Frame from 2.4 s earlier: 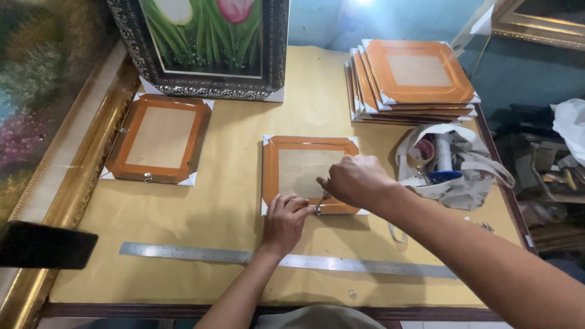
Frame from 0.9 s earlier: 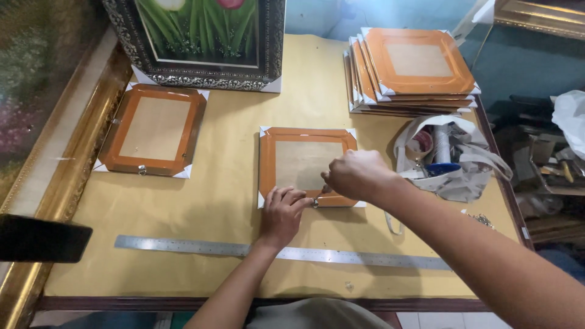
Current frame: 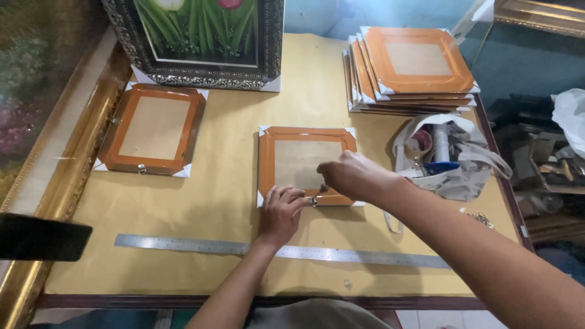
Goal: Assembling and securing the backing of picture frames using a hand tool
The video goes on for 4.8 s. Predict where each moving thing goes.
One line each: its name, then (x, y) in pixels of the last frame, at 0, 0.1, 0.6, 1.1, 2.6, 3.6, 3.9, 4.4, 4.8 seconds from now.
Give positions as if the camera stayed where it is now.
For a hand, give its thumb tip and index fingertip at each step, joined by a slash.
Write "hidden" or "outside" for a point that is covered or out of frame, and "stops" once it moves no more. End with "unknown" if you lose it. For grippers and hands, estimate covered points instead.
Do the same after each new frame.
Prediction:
right hand: (328, 175)/(332, 184) (331, 175)/(330, 174) (329, 177)/(339, 179) (325, 184)/(338, 195) (341, 179)/(338, 185) (340, 180)/(331, 181) (330, 168)/(345, 174) (318, 176)/(334, 186) (333, 187)/(331, 192)

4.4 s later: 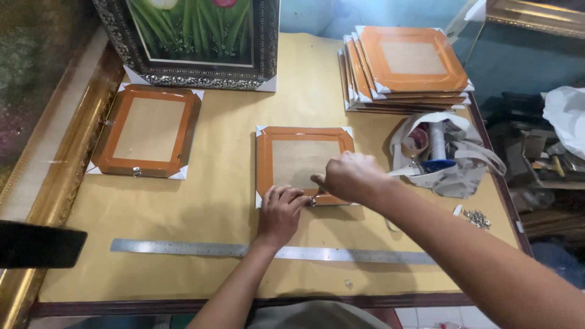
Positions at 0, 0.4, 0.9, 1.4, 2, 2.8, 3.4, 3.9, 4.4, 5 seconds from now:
right hand: (317, 178)/(333, 187) (332, 187)/(330, 193) (339, 180)/(339, 188) (339, 181)/(337, 180) (334, 185)/(333, 189) (343, 178)/(351, 178) (344, 194)/(342, 174) (339, 191)/(349, 176) (356, 189)/(355, 192) (335, 183)/(332, 159)

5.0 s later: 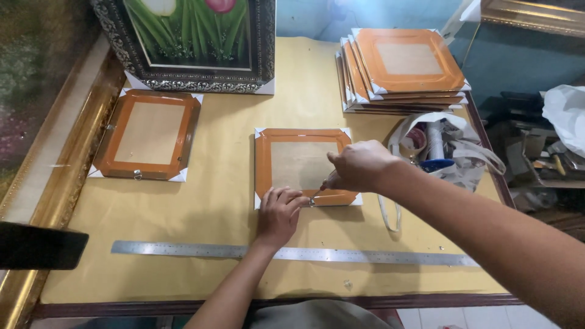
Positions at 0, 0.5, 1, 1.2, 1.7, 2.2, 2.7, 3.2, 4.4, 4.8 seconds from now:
right hand: (333, 183)/(330, 160) (325, 184)/(352, 174) (328, 176)/(349, 179) (330, 186)/(324, 187) (338, 184)/(325, 190) (345, 180)/(325, 186) (346, 182)/(326, 180) (346, 189)/(324, 174) (337, 181)/(339, 194) (360, 190)/(341, 185)

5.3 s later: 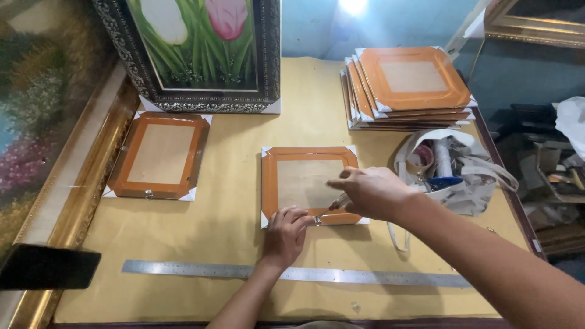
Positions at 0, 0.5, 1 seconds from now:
right hand: (351, 207)/(335, 190) (344, 207)/(342, 189) (323, 210)/(347, 205)

